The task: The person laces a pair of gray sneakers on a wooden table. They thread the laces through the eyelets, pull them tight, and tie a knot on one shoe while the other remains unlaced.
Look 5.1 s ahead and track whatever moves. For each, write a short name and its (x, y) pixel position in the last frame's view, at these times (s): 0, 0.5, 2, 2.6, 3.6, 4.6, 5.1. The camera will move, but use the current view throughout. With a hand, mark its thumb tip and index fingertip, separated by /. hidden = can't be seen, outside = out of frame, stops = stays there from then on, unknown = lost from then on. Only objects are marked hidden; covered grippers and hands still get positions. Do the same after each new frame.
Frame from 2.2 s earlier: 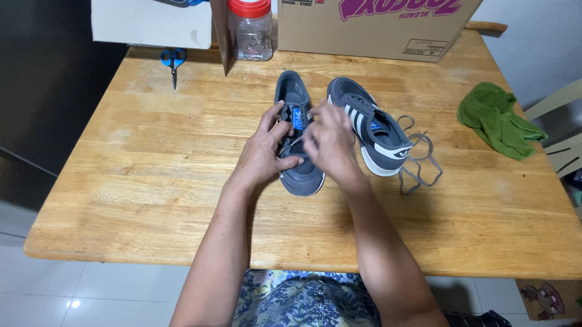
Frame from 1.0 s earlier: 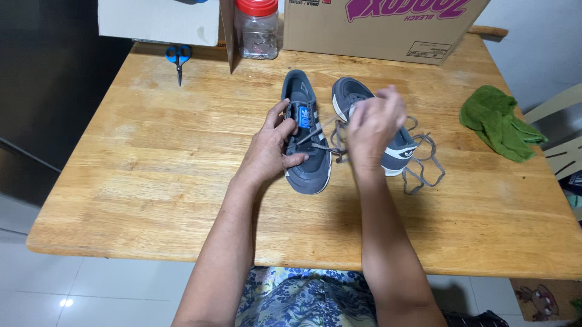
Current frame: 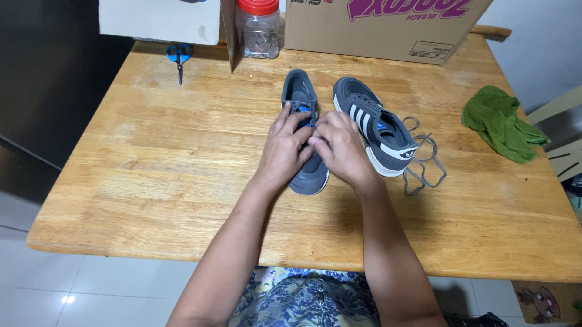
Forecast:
gray sneaker with white stripes: (305, 133) (302, 133) (299, 130) (299, 131) (299, 131) (298, 132) (292, 134)
gray shoelace: (310, 139) (307, 140) (315, 148) (300, 158) (291, 155) (262, 144) (250, 138)
left hand: (313, 148)/(314, 132) (307, 144)/(304, 137) (306, 144)/(309, 134) (309, 130)/(300, 130) (295, 133)/(293, 130) (247, 113)/(253, 115) (236, 113)/(240, 116)
right hand: (311, 141)/(318, 136) (307, 166)/(310, 132) (308, 164)/(313, 131) (309, 164)/(312, 131) (306, 165)/(311, 138) (308, 163)/(312, 136) (266, 121)/(272, 106)

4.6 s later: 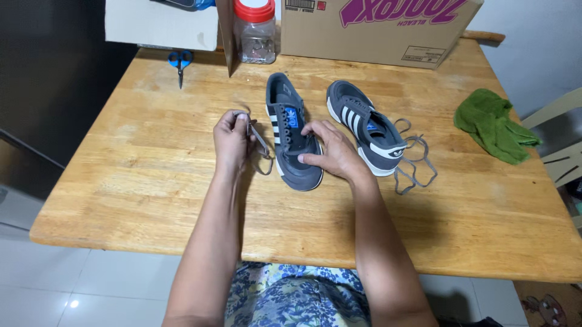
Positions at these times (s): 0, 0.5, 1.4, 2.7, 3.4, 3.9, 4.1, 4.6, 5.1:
gray sneaker with white stripes: (293, 133) (289, 135) (210, 129) stops
gray sneaker with white stripes: (367, 126) (367, 126) (367, 126) (357, 127) (361, 133) (354, 143) (353, 145) (354, 140) (357, 144)
gray shoelace: (257, 144) (250, 135) (233, 121) (241, 129) (248, 132) stops
gray shoelace: (414, 162) (414, 162) (414, 162) (414, 162) (414, 162) (414, 162) (414, 162) (404, 154) (415, 153)
left hand: (244, 113)/(249, 116) (232, 113)/(236, 116) (221, 120)/(225, 123) (287, 139)/(285, 123) (296, 144)/(293, 137) (350, 129)/(348, 114) (352, 125)/(353, 115) (355, 118)/(356, 110) (379, 115)/(383, 98)
right hand: (300, 161)/(305, 135) (262, 120)/(266, 106) (222, 126)/(219, 116) (352, 116)/(353, 107) (369, 131)/(369, 113) (370, 139)/(361, 127) (379, 122)/(379, 114) (399, 118)/(402, 120) (390, 105)/(389, 110)

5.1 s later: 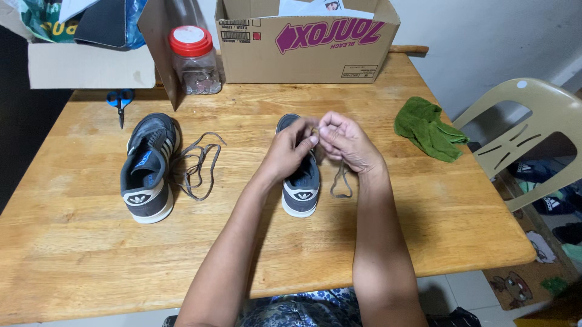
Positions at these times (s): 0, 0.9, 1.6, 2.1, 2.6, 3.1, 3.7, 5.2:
gray sneaker with white stripes: (299, 169) (299, 169) (296, 164) (285, 129) (289, 130) (290, 130) (287, 126) (277, 128)
gray shoelace: (341, 176) (359, 167) (361, 169) (362, 171) (361, 180) (366, 181) stops
left hand: (316, 137)/(317, 120) (296, 141)/(294, 134) (299, 161)/(278, 133) (265, 157)/(267, 120) (273, 156)/(288, 131) (272, 156)/(285, 137) (276, 159)/(280, 136) (301, 147)/(284, 123)
right hand: (322, 128)/(323, 132) (289, 135)/(286, 126) (313, 130)/(310, 124) (328, 114)/(326, 111) (317, 115)/(314, 114) (313, 121)/(311, 120) (313, 123)/(312, 121) (305, 124)/(310, 122)

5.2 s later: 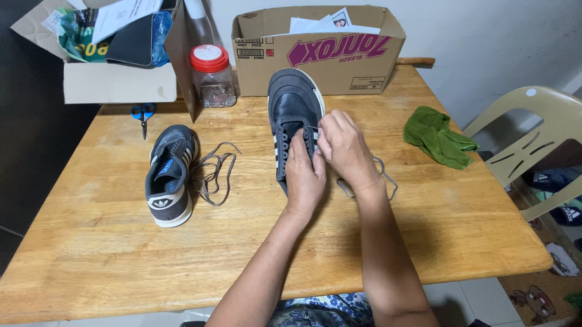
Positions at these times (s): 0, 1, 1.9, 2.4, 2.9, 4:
gray sneaker with white stripes: (295, 134) (277, 138) (282, 136) (285, 134) (281, 144) (257, 145)
gray shoelace: (380, 176) (372, 176) (373, 175) (375, 176) (374, 179) (366, 184)
left hand: (316, 151)/(300, 129) (300, 150)/(288, 130) (291, 139)/(289, 134) (297, 144)/(296, 146) (281, 161)/(281, 165) (226, 159)/(229, 164)
right hand: (320, 130)/(325, 127) (294, 126)/(295, 125) (296, 133)/(301, 131) (298, 141)/(303, 131) (294, 142)/(299, 132) (278, 138)/(283, 136)

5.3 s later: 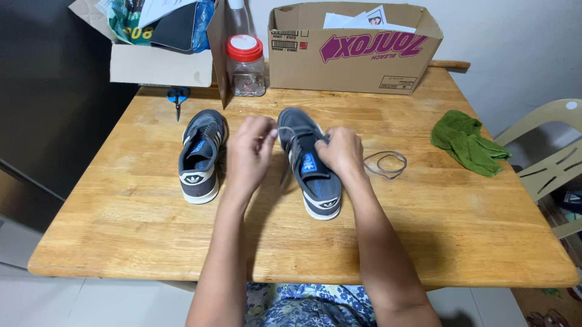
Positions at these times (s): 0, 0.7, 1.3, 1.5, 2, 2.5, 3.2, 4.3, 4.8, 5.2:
gray sneaker with white stripes: (307, 163) (309, 178) (309, 174) (311, 175) (298, 143) (291, 131) stops
gray shoelace: (373, 163) (371, 163) (338, 150) (341, 152) (377, 155) (371, 152) (371, 156) stops
left hand: (275, 131)/(273, 127) (282, 143)/(280, 137) (314, 154)/(271, 133) (319, 165)/(273, 137) (286, 155)/(267, 118) (280, 152)/(274, 116) (280, 154)/(271, 118) (279, 153)/(273, 120) (280, 154)/(278, 121) (280, 153)/(277, 118)
right hand: (319, 142)/(326, 138) (288, 140)/(286, 147) (355, 63)/(350, 67) (313, 94)/(314, 97) (299, 107)/(299, 110) (281, 99)/(284, 106) (288, 108)/(288, 106) (288, 118)/(288, 115) (292, 122)/(290, 119) (292, 121)/(289, 117)

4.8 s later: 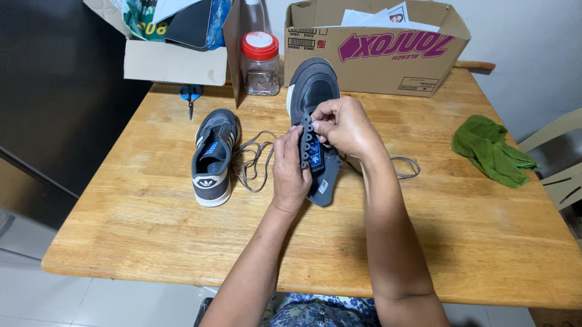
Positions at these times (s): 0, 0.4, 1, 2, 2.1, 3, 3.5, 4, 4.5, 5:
gray shoelace: (401, 167) (400, 168) (395, 168) (365, 173) (361, 174) (373, 179) (313, 119) (297, 123) (295, 126) (278, 143)
left hand: (298, 160)/(300, 126) (298, 158)/(299, 123) (297, 155)/(299, 118) (304, 158)/(306, 123) (302, 158)/(303, 123) (310, 154)/(305, 137) (301, 163)/(293, 125) (292, 160)/(291, 124) (292, 160)/(293, 125) (294, 152)/(286, 125)
right hand: (313, 126)/(311, 123) (312, 125)/(309, 120) (308, 117)/(310, 111) (249, 157)/(242, 161) (221, 195)/(218, 196) (285, 143)/(284, 139) (233, 193)/(222, 191) (194, 260)/(175, 267) (198, 279)/(182, 284) (328, 167)/(312, 157)

